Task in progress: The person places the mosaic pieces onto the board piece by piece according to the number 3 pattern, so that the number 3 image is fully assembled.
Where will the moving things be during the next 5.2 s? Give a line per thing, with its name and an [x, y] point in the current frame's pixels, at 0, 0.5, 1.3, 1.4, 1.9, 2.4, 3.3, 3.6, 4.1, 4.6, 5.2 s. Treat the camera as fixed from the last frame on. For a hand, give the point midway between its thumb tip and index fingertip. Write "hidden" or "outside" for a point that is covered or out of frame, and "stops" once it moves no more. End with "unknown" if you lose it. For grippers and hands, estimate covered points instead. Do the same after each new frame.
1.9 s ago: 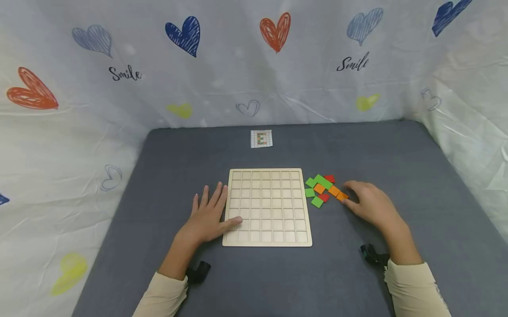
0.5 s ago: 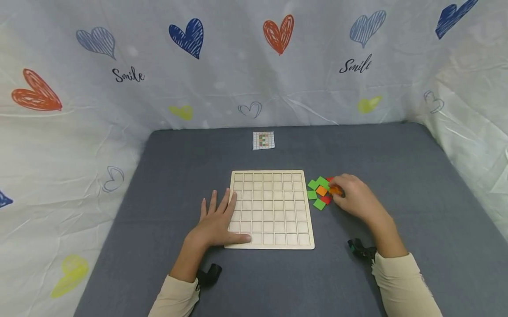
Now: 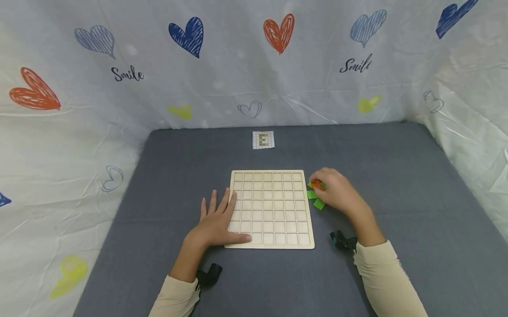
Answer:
orange square tile: [317, 184] [299, 183] [280, 186] stops
right hand: [311, 186] [294, 185] [275, 187] [274, 188] [274, 188] [275, 190] [329, 188] [327, 188] [326, 187] [323, 184] [316, 184]

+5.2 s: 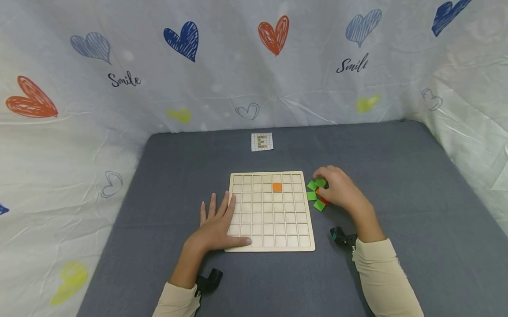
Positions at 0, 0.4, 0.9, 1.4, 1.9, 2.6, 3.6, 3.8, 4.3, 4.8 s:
green square tile: [321, 182] [316, 185] [307, 185] [289, 186] [276, 187] [269, 186] stops
right hand: [315, 185] [313, 185] [303, 185] [287, 187] [274, 189] [267, 190] unknown

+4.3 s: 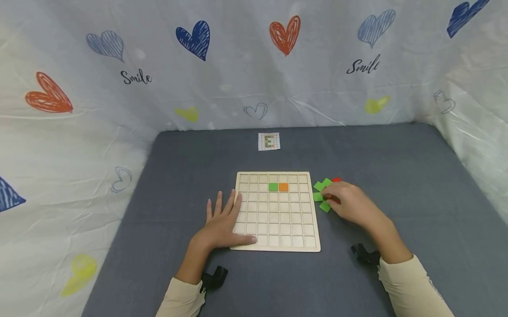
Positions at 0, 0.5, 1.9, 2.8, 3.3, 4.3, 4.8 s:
red quarter-circle tile: [334, 202] [334, 202] [333, 201] [321, 195] [302, 192] [276, 191] [267, 190]
right hand: [323, 201] [335, 205] [333, 204] [320, 199] [300, 194] [275, 191] [266, 191]

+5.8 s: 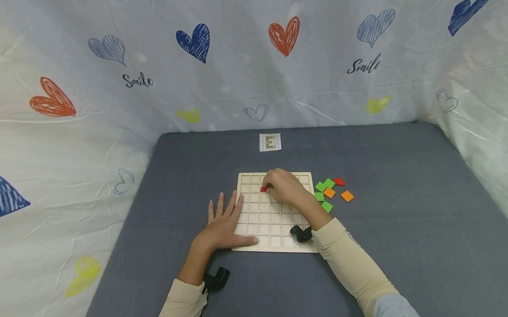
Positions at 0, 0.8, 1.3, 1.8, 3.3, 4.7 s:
green square tile: [327, 207] [327, 207] [326, 207] [326, 207] [304, 201] [271, 198]
right hand: [263, 189] [264, 191] [287, 196] [319, 208] [304, 203] [269, 200]

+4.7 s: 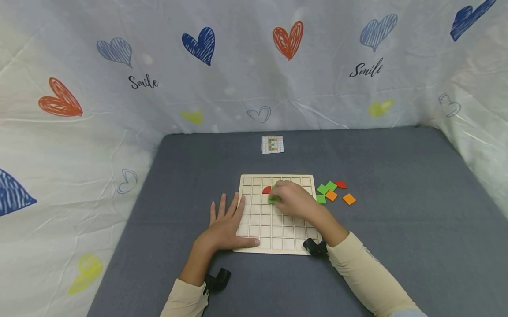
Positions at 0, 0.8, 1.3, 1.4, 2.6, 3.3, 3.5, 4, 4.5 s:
right hand: [271, 202] [263, 202] [264, 205] [264, 205] [297, 220] [344, 204] [345, 203] stops

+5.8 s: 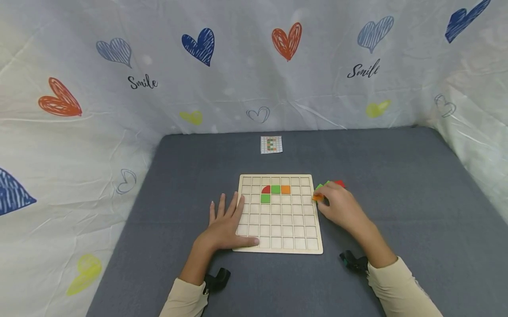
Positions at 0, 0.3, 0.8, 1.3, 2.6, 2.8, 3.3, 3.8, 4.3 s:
orange square tile: [318, 198] [309, 199] [294, 203] [280, 206] [266, 208] stops
right hand: [316, 200] [307, 200] [291, 205] [278, 208] [263, 210] [263, 210] [263, 210] [266, 211] [282, 207]

